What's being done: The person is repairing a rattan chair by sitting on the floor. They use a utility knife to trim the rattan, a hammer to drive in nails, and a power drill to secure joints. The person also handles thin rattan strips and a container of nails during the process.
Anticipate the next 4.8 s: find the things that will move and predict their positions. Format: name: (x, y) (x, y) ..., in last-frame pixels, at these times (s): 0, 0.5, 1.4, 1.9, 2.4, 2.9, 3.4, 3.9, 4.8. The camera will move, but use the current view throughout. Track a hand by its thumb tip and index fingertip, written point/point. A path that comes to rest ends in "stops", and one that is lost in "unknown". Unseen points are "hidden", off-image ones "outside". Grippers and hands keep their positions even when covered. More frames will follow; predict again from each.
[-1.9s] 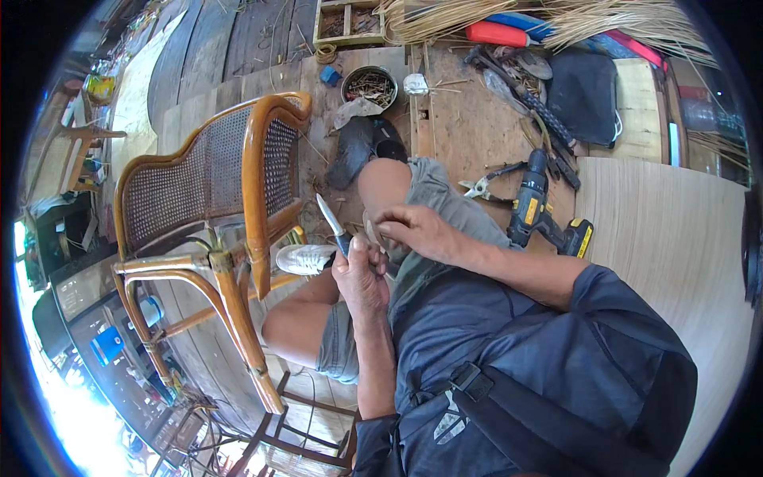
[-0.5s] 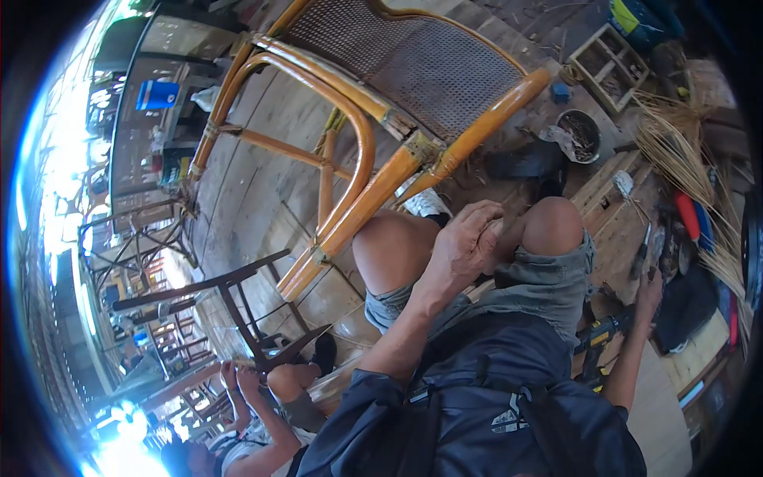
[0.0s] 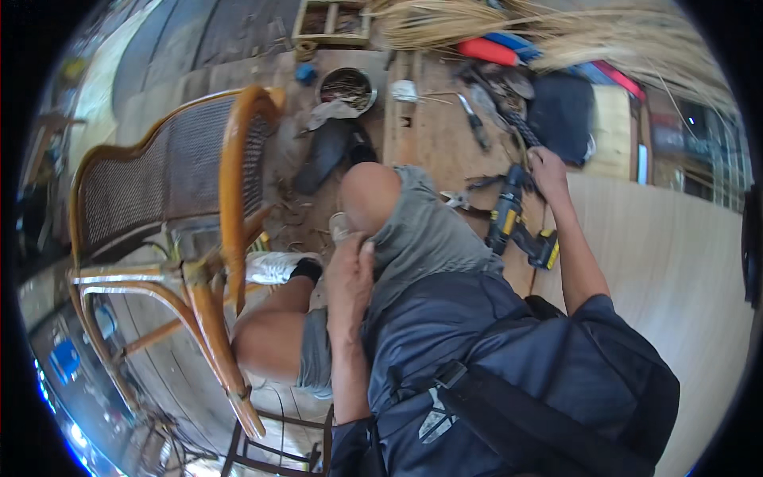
utility knife with dark handle: (473, 122) (475, 114) (242, 245) (225, 250) (203, 288) (218, 275) (232, 275) (214, 273) (263, 232)
rattan chair: (173, 233) (173, 233) (170, 256) (176, 259) (184, 250) (194, 256) (197, 263) (190, 265) (171, 273)
left hand: (366, 244)/(365, 233) (355, 252)/(351, 238) (200, 321)/(215, 332) (202, 321)/(212, 329) (222, 324)/(214, 329) (228, 325)/(214, 331) (226, 324)/(213, 331) (219, 325)/(209, 329) (213, 323)/(207, 328)
right hand: (531, 153)/(530, 151) (476, 135)/(485, 123) (257, 258)/(244, 232) (225, 264)/(227, 240) (212, 306)/(192, 283) (220, 293)/(212, 275) (215, 299)/(259, 282) (227, 292)/(192, 283) (267, 277)/(252, 233)

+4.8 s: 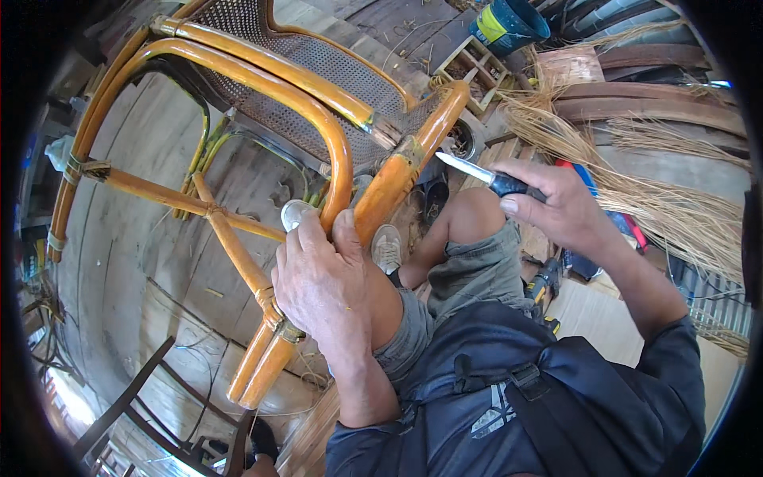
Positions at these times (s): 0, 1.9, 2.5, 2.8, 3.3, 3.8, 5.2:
utility knife with dark handle: (492, 179) (531, 224) stops
black and yellow cordless drill: (542, 290) (547, 293) (561, 304) (620, 267) (607, 201) (568, 188) (572, 180)
rattan chair: (280, 137) (329, 122) (292, 137) stops
left hand: (346, 216)/(314, 219) (370, 177)/(322, 153) (543, 264)/(534, 245) (590, 250)/(589, 262) (577, 210)/(585, 163) (501, 194)/(550, 139) (474, 180)/(544, 124)
right hand: (510, 207)/(498, 173) (537, 291)/(544, 276) (546, 313)/(554, 301) (596, 297)/(591, 293) (621, 240)/(610, 209) (619, 229)/(610, 191) (608, 235)/(605, 183)

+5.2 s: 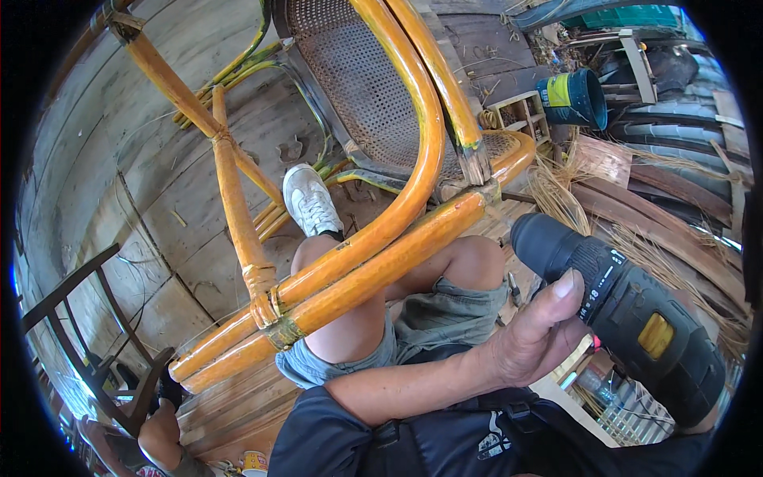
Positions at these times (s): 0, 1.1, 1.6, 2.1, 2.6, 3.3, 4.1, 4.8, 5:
black and yellow cordless drill: (626, 312) (605, 331) (515, 353) (498, 342) (489, 328) (507, 322) stops
rattan chair: (358, 137) (358, 137) (358, 137) (358, 137) (358, 137) (428, 81) (435, 75) (428, 68) (425, 72)
left hand: (570, 277)/(623, 250) (611, 309)/(625, 317) (535, 323)/(521, 337) (514, 335)/(501, 333) (499, 318)/(485, 308) (499, 230)/(496, 207) (518, 195)/(512, 148) (522, 167)/(503, 140) (517, 167)/(507, 139)
right hand: (622, 362)/(637, 320) (577, 367)/(593, 340) (495, 367)/(499, 353) (484, 356)/(506, 335) (477, 344)/(503, 327) (510, 283)/(507, 277) (479, 179)/(477, 188) (504, 200)/(499, 203) (491, 202)/(486, 206)

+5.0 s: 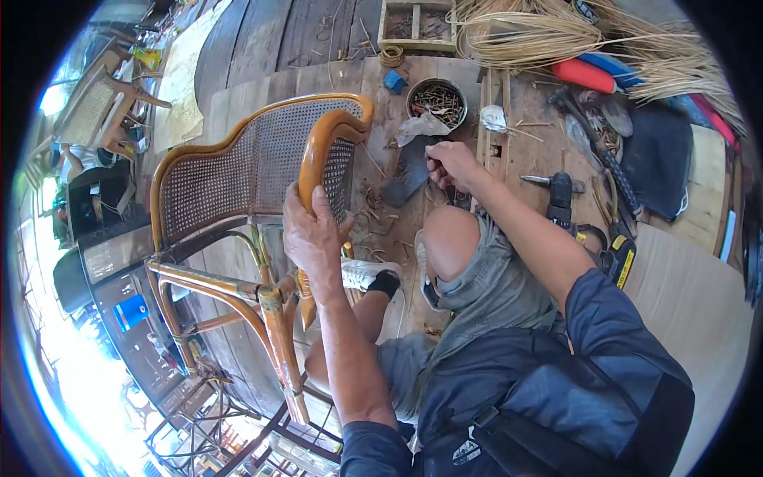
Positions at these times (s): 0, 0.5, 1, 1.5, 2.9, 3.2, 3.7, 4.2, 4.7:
rattan chair: (244, 238) (254, 217) (256, 209) (257, 209) (263, 206) stops
small clear plastic bag: (421, 128) (421, 128) (417, 125) (405, 122) (387, 115) stops
left hand: (319, 189)/(298, 184) (332, 202)/(302, 194) (327, 204)/(301, 201) (330, 205)/(296, 203) (333, 214)/(300, 201) (333, 215)/(300, 202) (332, 223)/(301, 203) (329, 217)/(296, 206) (330, 216)/(296, 206)
right hand: (428, 149)/(429, 157) (447, 117)/(443, 121) (415, 144)/(426, 125) (408, 147)/(414, 137) (439, 110)/(445, 110) (441, 111)/(449, 109) (433, 110)/(443, 115) (423, 134)/(424, 127) (441, 113)/(444, 112)

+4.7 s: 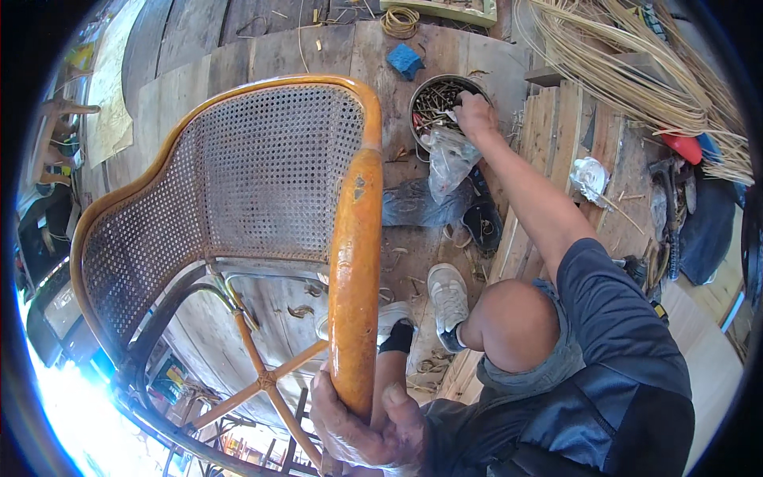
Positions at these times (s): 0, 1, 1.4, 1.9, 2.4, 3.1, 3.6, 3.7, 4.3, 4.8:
small clear plastic bag: (451, 161) (451, 161) (451, 161) (451, 161) (451, 161) (451, 161) (460, 148) (459, 146) (469, 159) (469, 159)
left hand: (380, 388)/(312, 376) (399, 385)/(316, 375) (404, 384)/(319, 373) (387, 383)/(310, 377) (404, 382)/(322, 374) (389, 386)/(309, 377) (371, 391)/(304, 377) (367, 392)/(301, 380) (376, 393)/(305, 383) (398, 390)/(319, 377)
right hand: (459, 106)/(462, 103) (458, 105)/(466, 101) (461, 103)/(468, 105) (472, 105)/(469, 103) (451, 104)/(443, 92) (444, 114)/(444, 97) (459, 164)/(458, 156) (464, 156)/(466, 150) (472, 112)/(470, 112) (471, 109)/(470, 102)

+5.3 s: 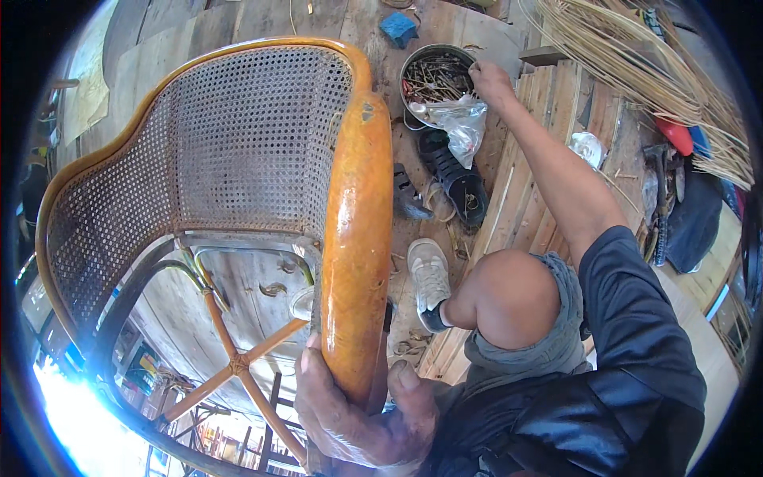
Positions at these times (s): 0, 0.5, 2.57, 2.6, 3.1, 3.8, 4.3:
rattan chair: (203, 242) (202, 236) (221, 413) (221, 413) (217, 411) (204, 391) (205, 382)
left hand: (381, 374)/(289, 357) (382, 373)/(286, 364) (497, 390)/(498, 379) (494, 391)/(494, 381) outside outside/(274, 475) outside/(264, 466)
right hand: (472, 68)/(473, 68) (463, 91)/(463, 91) (501, 372)/(494, 350) (499, 381)/(491, 357) (521, 333)/(513, 314) (518, 344)/(505, 329) (520, 346)/(508, 333)

